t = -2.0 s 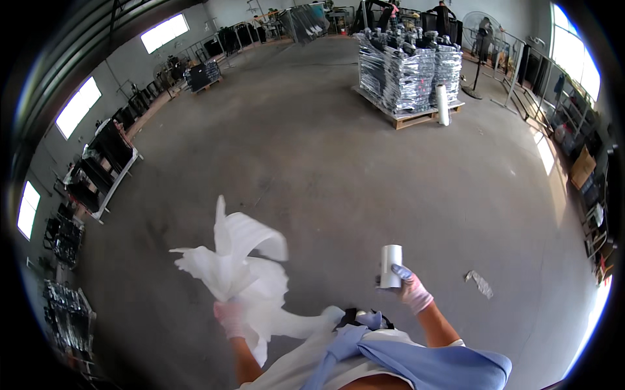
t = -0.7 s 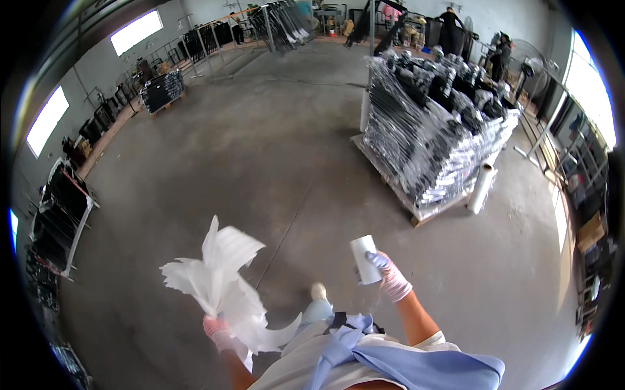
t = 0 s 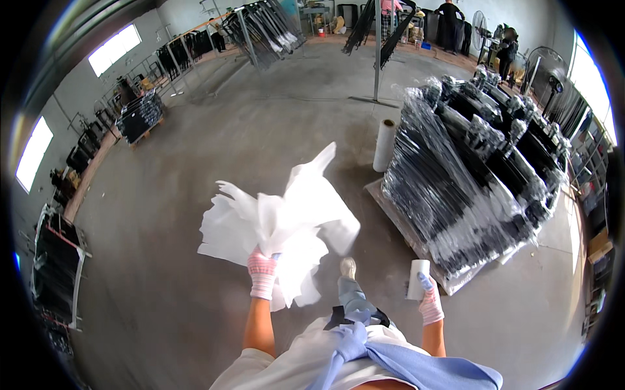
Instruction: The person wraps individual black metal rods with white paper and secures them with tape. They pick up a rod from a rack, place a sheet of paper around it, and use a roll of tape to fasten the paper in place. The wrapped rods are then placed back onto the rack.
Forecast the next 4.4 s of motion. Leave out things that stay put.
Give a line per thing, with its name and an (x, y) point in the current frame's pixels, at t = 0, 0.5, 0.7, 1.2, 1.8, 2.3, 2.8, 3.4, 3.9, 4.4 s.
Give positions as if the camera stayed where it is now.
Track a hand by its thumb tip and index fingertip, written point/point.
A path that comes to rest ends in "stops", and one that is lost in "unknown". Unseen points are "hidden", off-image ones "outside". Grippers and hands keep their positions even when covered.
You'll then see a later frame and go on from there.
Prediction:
small roll of clear tape: (418, 280) (339, 134) (316, 108) (340, 79) (333, 50) (333, 39) (336, 37) (336, 37) (335, 39) (330, 46)
bunch of white wrapping sheets: (276, 226) (234, 163) (236, 149) (282, 74) (294, 53) (307, 50) (325, 41) (331, 42) stops
left hand: (278, 252)/(268, 246) (230, 208)/(221, 210) (232, 181)/(225, 184) (281, 85)/(276, 85) (287, 62)/(284, 63) (304, 55)/(300, 55) (318, 45)/(316, 45) (330, 41)/(326, 43) (331, 47)/(329, 50) (329, 58)/(330, 60)
right hand: (420, 276)/(413, 273) (339, 128)/(335, 132) (317, 103)/(314, 109) (340, 76)/(342, 80) (332, 47)/(331, 51) (333, 36)/(333, 41) (337, 35)/(336, 38) (338, 34)/(336, 38) (337, 36)/(336, 40) (332, 44)/(331, 47)

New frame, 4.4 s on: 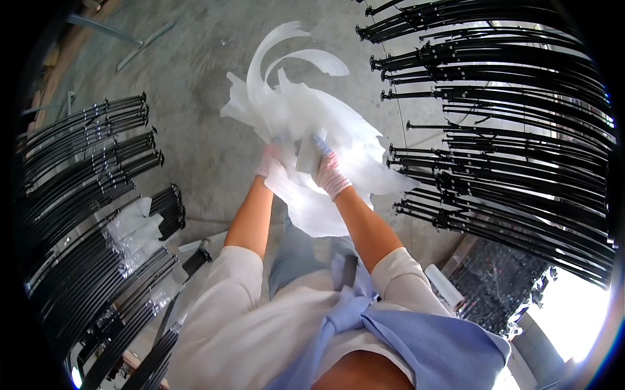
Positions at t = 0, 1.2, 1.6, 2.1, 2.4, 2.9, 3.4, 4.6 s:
small roll of clear tape: (311, 152) (415, 226) (471, 274) (489, 288) (451, 337) (452, 314) (498, 282) (522, 279)
bunch of white wrapping sheets: (305, 132) (346, 60) stops
single white wrapping sheet: hidden (357, 203) (464, 193) (511, 249) (472, 308) (458, 293) (507, 251) (519, 259)
bundle of black metal rods: hidden hidden hidden hidden (511, 225) (511, 225) (511, 225) (569, 248)
left hand: (292, 140)/(293, 136) (316, 191)/(333, 165) (432, 154)/(435, 144) (550, 193)/(552, 186) (497, 197)/(499, 193) (525, 234)/(541, 224) (554, 252)/(569, 249) (556, 257)/(555, 253)
right hand: (316, 137)/(306, 139) (433, 225)/(402, 207) (483, 282)/(482, 253) (488, 296)/(495, 276) (453, 339)/(460, 325) (457, 315)/(461, 304) (497, 297)/(508, 284) (524, 291)/(533, 271)

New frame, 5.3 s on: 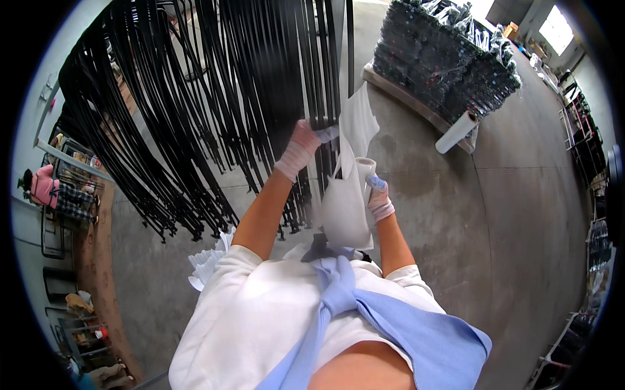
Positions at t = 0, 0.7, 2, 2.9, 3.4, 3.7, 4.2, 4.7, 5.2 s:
small roll of clear tape: (364, 178) (382, 203) (369, 261) (356, 247) (344, 251) (331, 251) (333, 248) (358, 239) (352, 238)
single white wrapping sheet: (350, 175) (345, 180) (343, 248) (341, 240) (327, 254) (317, 259) (315, 254) (342, 249) (354, 223)
bundle of black metal rods: (324, 88) (328, 101) (326, 183) (322, 182) (320, 189) (315, 192) (320, 187) (329, 191) (326, 191)
left hand: (338, 132)/(339, 128) (330, 158)/(338, 152) (316, 203)/(330, 201) (330, 228)/(337, 217) (326, 234)/(333, 224) (309, 225)/(323, 228) (322, 226)/(326, 211) (336, 219)/(337, 211) (340, 218)/(338, 212)
right hand: (369, 177)/(359, 162) (393, 197)/(379, 188) (370, 258)/(371, 257) (354, 239)/(361, 250) (335, 255)/(347, 233) (328, 263)/(324, 235) (328, 259)/(328, 240) (357, 249)/(348, 232) (348, 248)/(344, 226)

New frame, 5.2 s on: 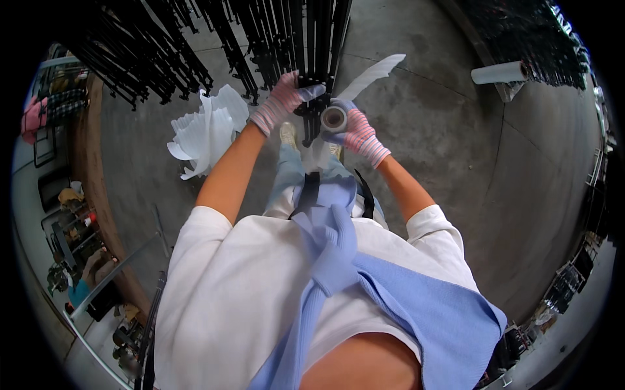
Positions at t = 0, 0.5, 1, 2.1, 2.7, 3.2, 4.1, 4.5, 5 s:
small roll of clear tape: (334, 121) (337, 116) (347, 113) (354, 89) (347, 89) (344, 93) (340, 80) stops
single white wrapping sheet: (342, 102) (320, 139) (326, 141) (313, 106) (320, 109) (319, 109) (313, 98) (307, 96) (309, 92)
bundle of black metal rods: (318, 57) (322, 58) (323, 53) (320, 35) (320, 42) (317, 45) (312, 32) stops
left hand: (322, 90)/(323, 82) (322, 85)/(331, 72) (310, 110)/(322, 105) (298, 73)/(305, 70) (306, 93)/(301, 79) (299, 88)/(299, 84) (302, 66)/(288, 54) (300, 67)/(287, 48) (296, 63)/(294, 48)
right hand: (325, 132)/(329, 103) (319, 124)/(339, 106) (334, 115)/(341, 105) (355, 82)/(345, 74) (346, 83)/(338, 75) (341, 85)/(333, 80) (336, 75)/(330, 66) stops

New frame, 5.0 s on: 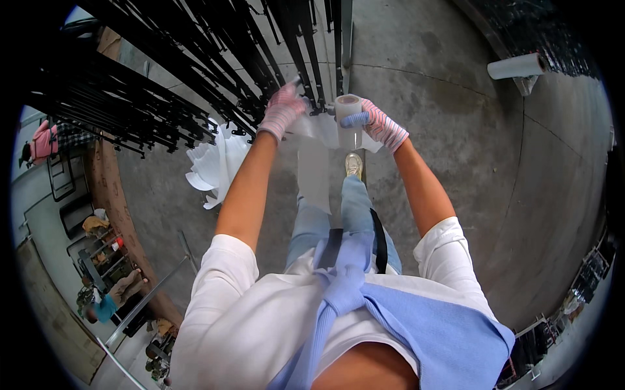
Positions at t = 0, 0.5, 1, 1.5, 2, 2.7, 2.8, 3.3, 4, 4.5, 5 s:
small roll of clear tape: (349, 121) (354, 133) (349, 144) (349, 148) (358, 170) (371, 172) (371, 171) (343, 163) (350, 155) (359, 178) (353, 206)
single white wrapping sheet: (317, 141) (320, 145) (321, 169) (320, 178) (313, 194) (323, 190) (322, 190) (309, 194) (316, 190) (321, 200) (314, 213)
bundle of black metal rods: (309, 57) (313, 68) (304, 78) (307, 83) (325, 94) (346, 61) (344, 62) (287, 96) outside (300, 36) (320, 91)
left hand: (300, 101)/(294, 82) (298, 114)/(297, 107) (308, 141)/(302, 135) (300, 138)/(305, 130) (317, 170)/(330, 151) (338, 135)/(348, 136) (336, 136)/(345, 138) (307, 139)/(304, 147) (312, 142)/(316, 142) (315, 175)/(335, 158) (315, 180)/(335, 160)
right hand: (343, 121)/(337, 107) (349, 138)/(342, 123) (345, 153)/(335, 134) (346, 157)/(334, 138) (357, 176)/(342, 155) (375, 172)/(358, 154) (374, 170)/(356, 151) (342, 164)/(328, 148) (346, 165)/(332, 150) (356, 184)/(345, 174) (353, 213)/(336, 190)

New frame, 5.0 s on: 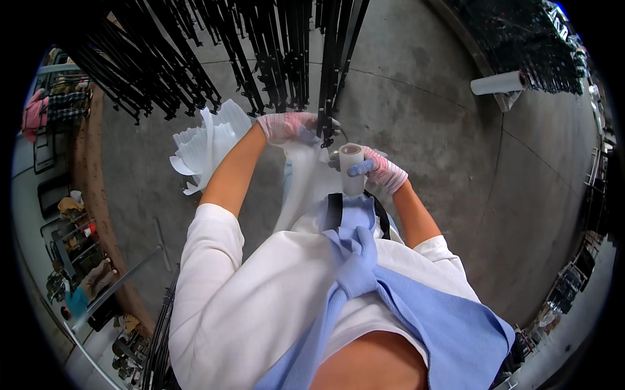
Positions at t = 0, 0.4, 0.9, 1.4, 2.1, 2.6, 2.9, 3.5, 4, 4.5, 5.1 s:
small roll of clear tape: (352, 169) (356, 166) (357, 152) (342, 151) (351, 152) (367, 143) (372, 122) (388, 83) (391, 51) hidden hidden
single white wrapping sheet: (314, 174) (311, 175) (312, 162) (299, 171) (302, 168) (309, 166) (309, 148) (334, 126) (327, 129) (343, 116) (340, 117)
bundle of black metal rods: (334, 66) (337, 73) (338, 70) (330, 79) (328, 76) (331, 75) (329, 70) (324, 56) outside outside outside
left hand: (320, 142)/(337, 129) (326, 132)/(333, 130) (332, 120)/(343, 108) (321, 112)/(323, 101) (311, 143)/(313, 120) (317, 131)/(323, 128) (321, 98)/(325, 100) (327, 90)/(332, 91) (316, 108)/(320, 100) (334, 102)/(333, 93) (332, 108)/(330, 97)
right hand: (353, 173)/(336, 155) (362, 165)/(345, 149) (357, 152)/(343, 135) (346, 151)/(331, 135) (349, 159)/(337, 144) (367, 148)/(351, 132) (378, 127)/(353, 108) (396, 76)/(379, 67) (426, 54)/(400, 42) unknown

